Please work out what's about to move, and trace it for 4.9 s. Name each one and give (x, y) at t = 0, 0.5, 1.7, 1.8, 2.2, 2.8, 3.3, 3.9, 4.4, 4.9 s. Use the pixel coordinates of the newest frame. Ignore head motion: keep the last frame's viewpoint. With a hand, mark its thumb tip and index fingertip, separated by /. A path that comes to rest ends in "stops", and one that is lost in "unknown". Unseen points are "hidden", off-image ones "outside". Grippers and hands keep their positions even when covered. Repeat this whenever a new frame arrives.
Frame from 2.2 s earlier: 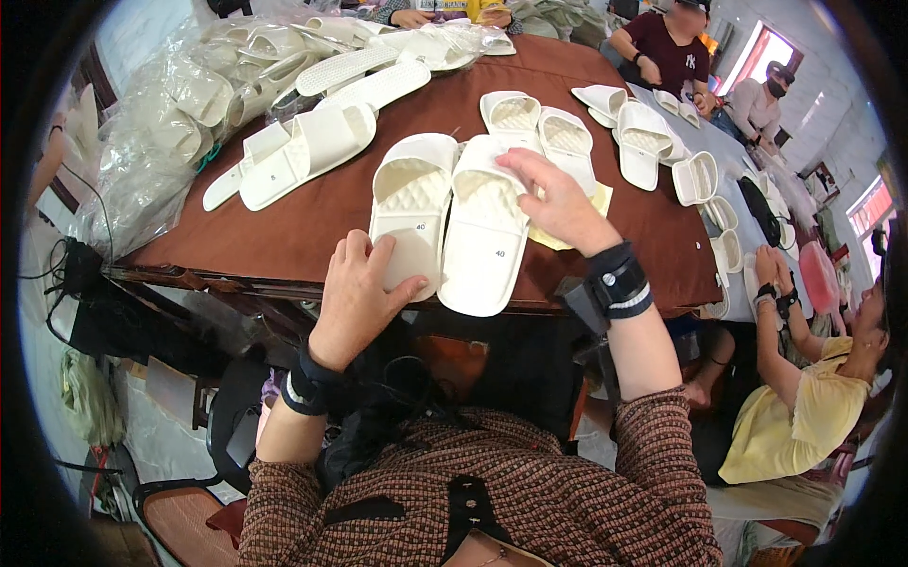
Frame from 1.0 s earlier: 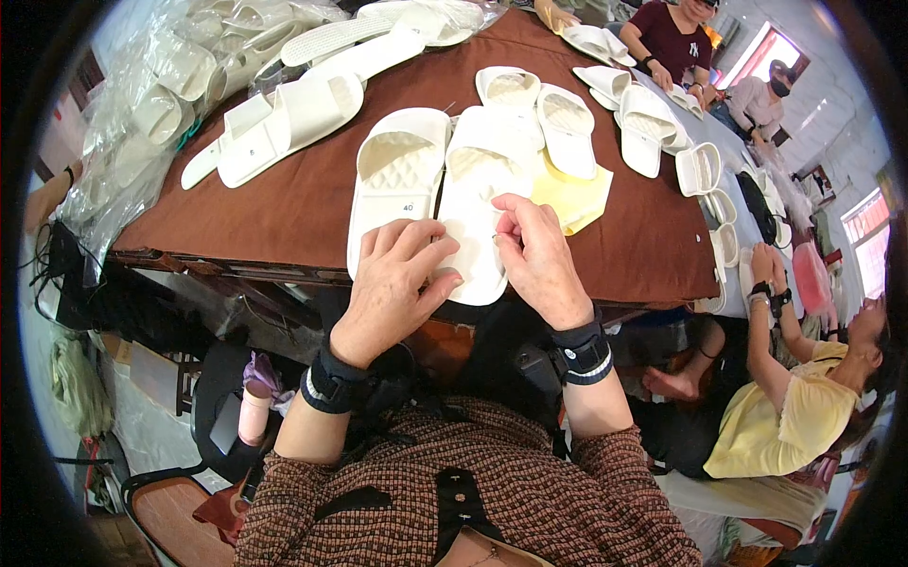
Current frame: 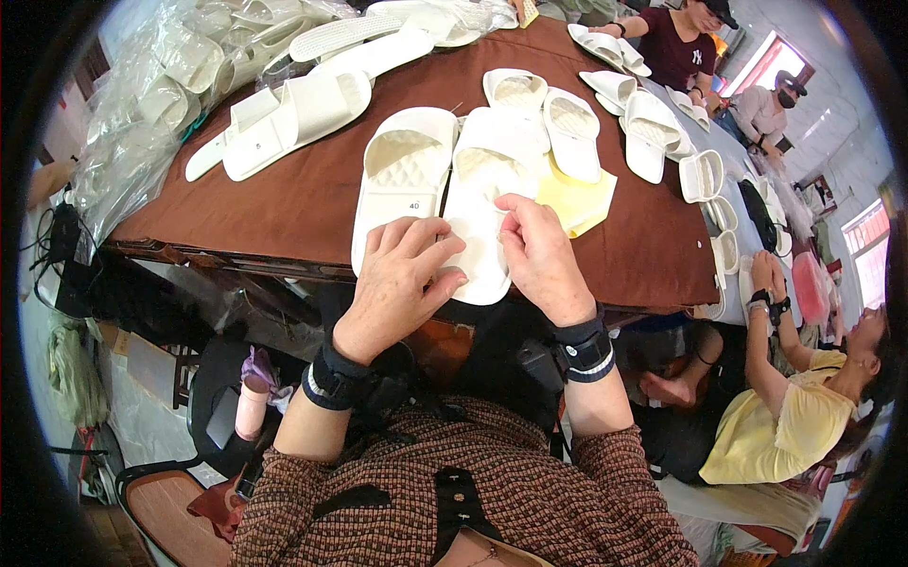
small round size 40 sticker: (503, 238) (503, 238) (489, 235) (490, 232) hidden hidden hidden hidden hidden (468, 214)
left hand: (454, 277)/(458, 246) (471, 262)/(476, 245) (475, 222)/(471, 221) (481, 222)/(474, 219) (488, 232)/(482, 230) (488, 228)/(481, 225) (489, 215)/(483, 214) (469, 212)/(466, 210) (470, 212)/(469, 204) (462, 202)/(466, 202)
right hand: (510, 232)/(502, 203) (527, 218)/(518, 198) (524, 218)/(519, 205) (523, 215)/(519, 201) (520, 222)/(515, 205) (520, 218)/(517, 206) (526, 215)/(523, 202) stops

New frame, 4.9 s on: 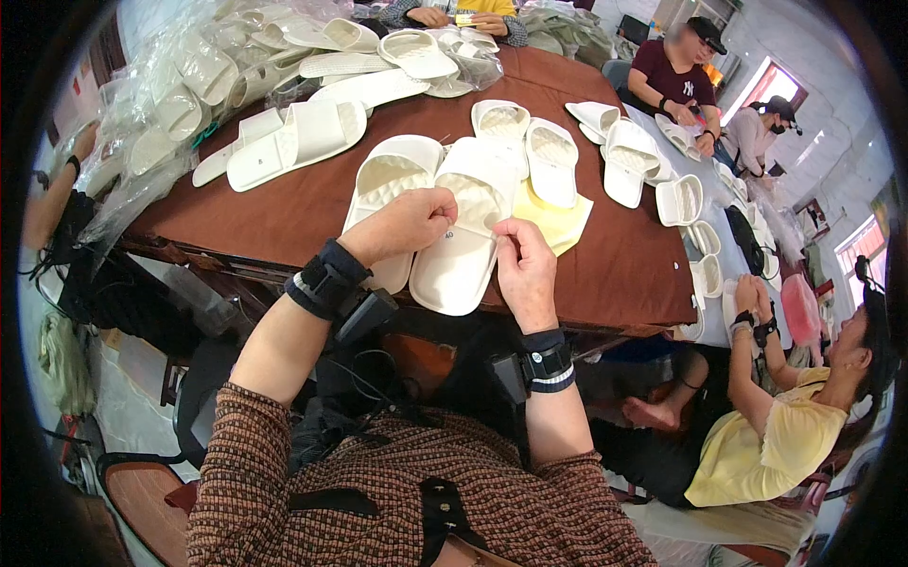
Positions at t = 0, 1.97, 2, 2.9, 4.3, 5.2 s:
left hand: (443, 222)/(447, 223) (429, 264)/(444, 238) (429, 265)/(444, 239) (429, 264)/(455, 243) (428, 264)/(458, 246) (435, 258)/(467, 235)
right hand: (504, 238)/(500, 229) (470, 256)/(453, 244) (470, 257)/(454, 247) (489, 247)/(481, 226) (477, 248)/(469, 231) (497, 243)/(488, 222)

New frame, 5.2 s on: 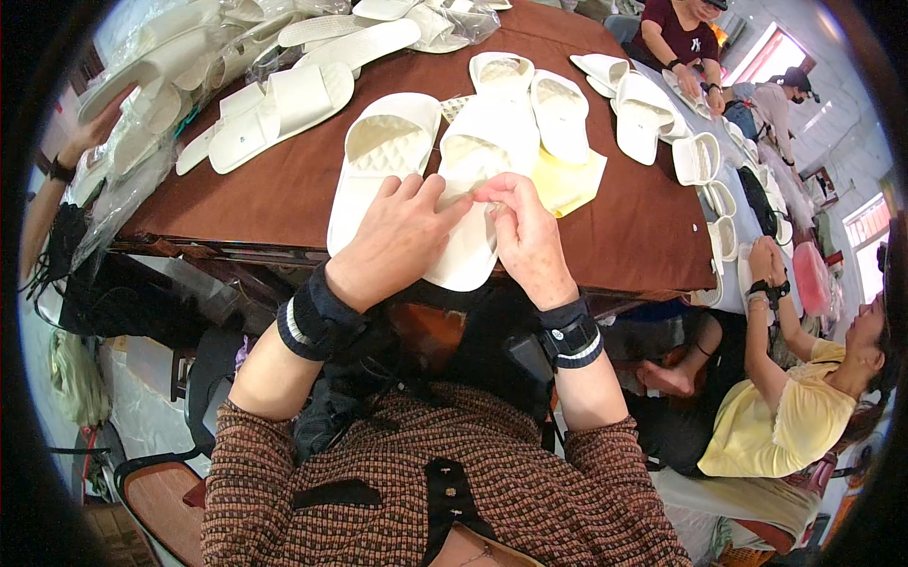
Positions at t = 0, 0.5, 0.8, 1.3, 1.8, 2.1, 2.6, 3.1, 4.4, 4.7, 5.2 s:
white slide slipper, left foot: (380, 164) (380, 164) (380, 164) (384, 179) (388, 180) (395, 188) (397, 163) (631, 134) (641, 154) (637, 151) (645, 172)
white slide slipper, right foot: (475, 189) (475, 191) (470, 193) (468, 191) (477, 185) (485, 189) (544, 182) (700, 166) stops
white slide slipper, right foot: (281, 115) (281, 115) (281, 115) (281, 115) (281, 115) (281, 115) (281, 115) (281, 115) (303, 168) (336, 195) (382, 216)
left hand: (437, 225)/(471, 198) (441, 223)/(468, 201) (435, 218)/(454, 200) (351, 204)/(354, 186) (349, 235)/(355, 232) (365, 252)/(365, 245) (354, 241)/(354, 229) (609, 147)/(605, 140) (335, 162)/(332, 147) (378, 200)/(384, 163) (433, 239)/(433, 179)
right hand: (504, 205)/(493, 182) (513, 199)/(507, 176) (514, 201)/(509, 178) (514, 206)/(509, 181) (519, 164)/(528, 118) (527, 155)/(521, 116) (591, 146)/(580, 107) (735, 159)/(742, 141) (635, 203)/(635, 177) (632, 199)/(630, 173) (487, 221)/(485, 171)

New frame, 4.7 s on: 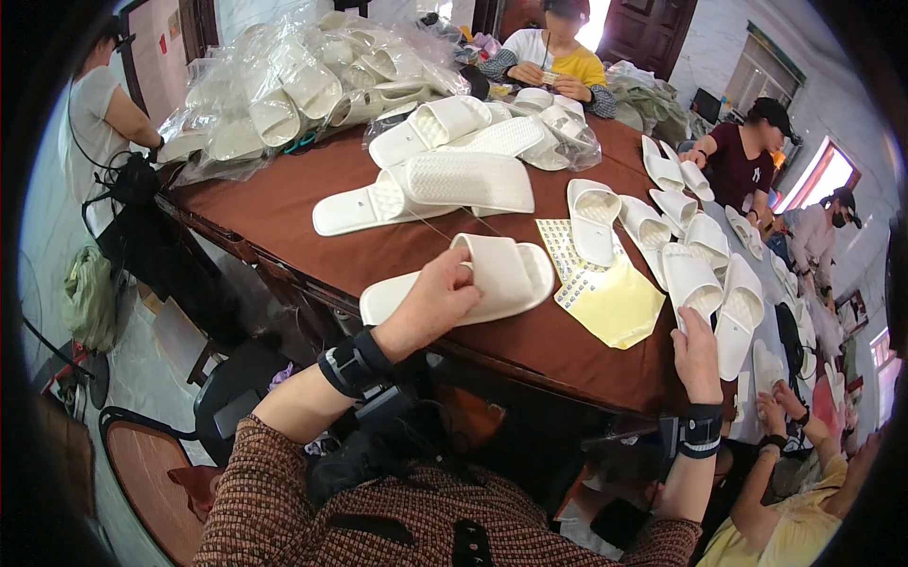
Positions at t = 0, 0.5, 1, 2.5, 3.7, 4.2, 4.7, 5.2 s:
white slide slipper, left foot: (692, 291) (696, 312) stops
white slide slipper, right foot: (458, 286) (494, 319) (508, 328) (500, 333) (553, 314) (549, 315) (553, 321) (557, 319)
white slide slipper, left foot: (390, 203) (390, 203) (390, 203) (439, 282) (483, 288) (483, 292) stops
left hand: (475, 294)/(487, 262) (516, 341)/(527, 289) (450, 302)/(461, 281) (391, 337)/(393, 293) (458, 352)/(453, 309) (457, 368)/(451, 318) (450, 393)/(442, 326) (468, 388)/(484, 344)
right hand: (679, 334)/(682, 310) (564, 337)/(572, 294) (545, 318)/(553, 277) (552, 305)/(552, 288) (610, 266)/(607, 257) (578, 301)/(588, 270) (587, 303)/(581, 269) (592, 311)/(589, 289)

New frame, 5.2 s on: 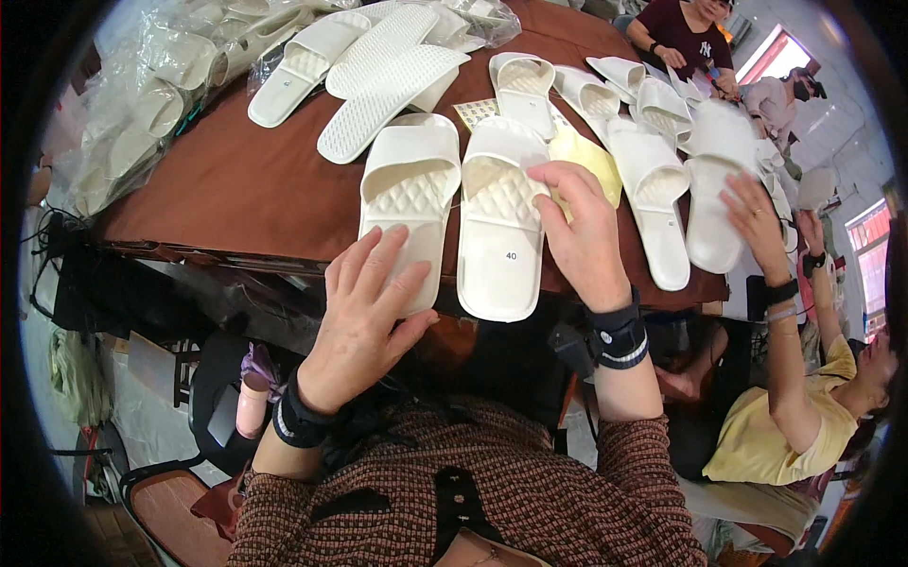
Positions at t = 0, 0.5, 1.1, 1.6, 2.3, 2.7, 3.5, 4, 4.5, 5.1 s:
left hand: (420, 320)/(421, 266) (465, 320)/(481, 270) (466, 321)/(478, 271) (465, 321)/(479, 272) (465, 322)/(482, 272) (460, 322)/(475, 269) (502, 260)/(501, 250) (496, 251)/(496, 248) (495, 248)/(494, 241) (496, 250)/(498, 240)
right hand: (545, 198)/(536, 173) (525, 253)/(517, 232) (522, 260)/(510, 234) (517, 256)/(503, 230) (523, 257)/(505, 228) (505, 264)/(494, 230) (532, 226)/(520, 212) stops

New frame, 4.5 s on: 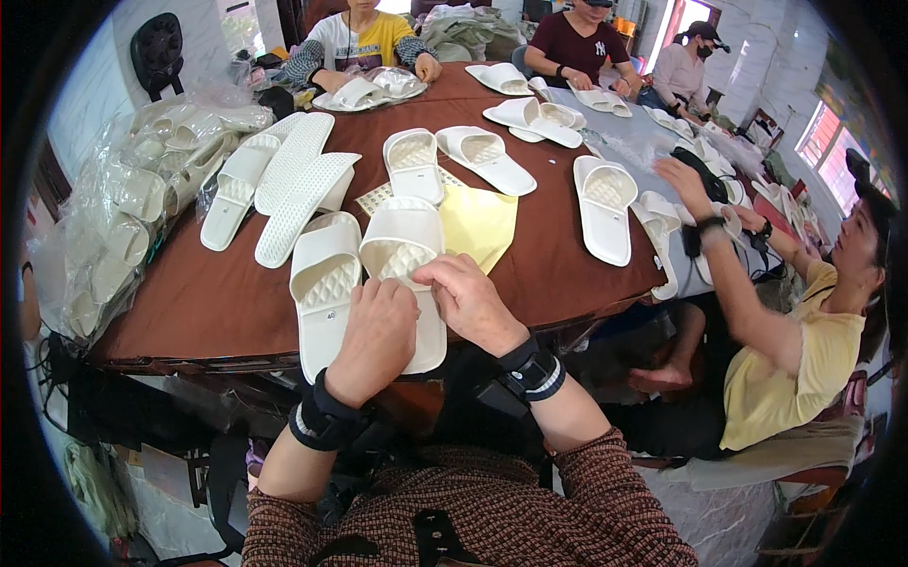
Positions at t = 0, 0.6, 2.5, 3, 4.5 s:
small round size 40 sticker: hidden hidden (416, 319) hidden (399, 310)
left hand: (411, 313)/(407, 306) (412, 314)/(411, 305) (403, 310)/(404, 308) (415, 310)/(409, 304) (393, 300)/(391, 299)

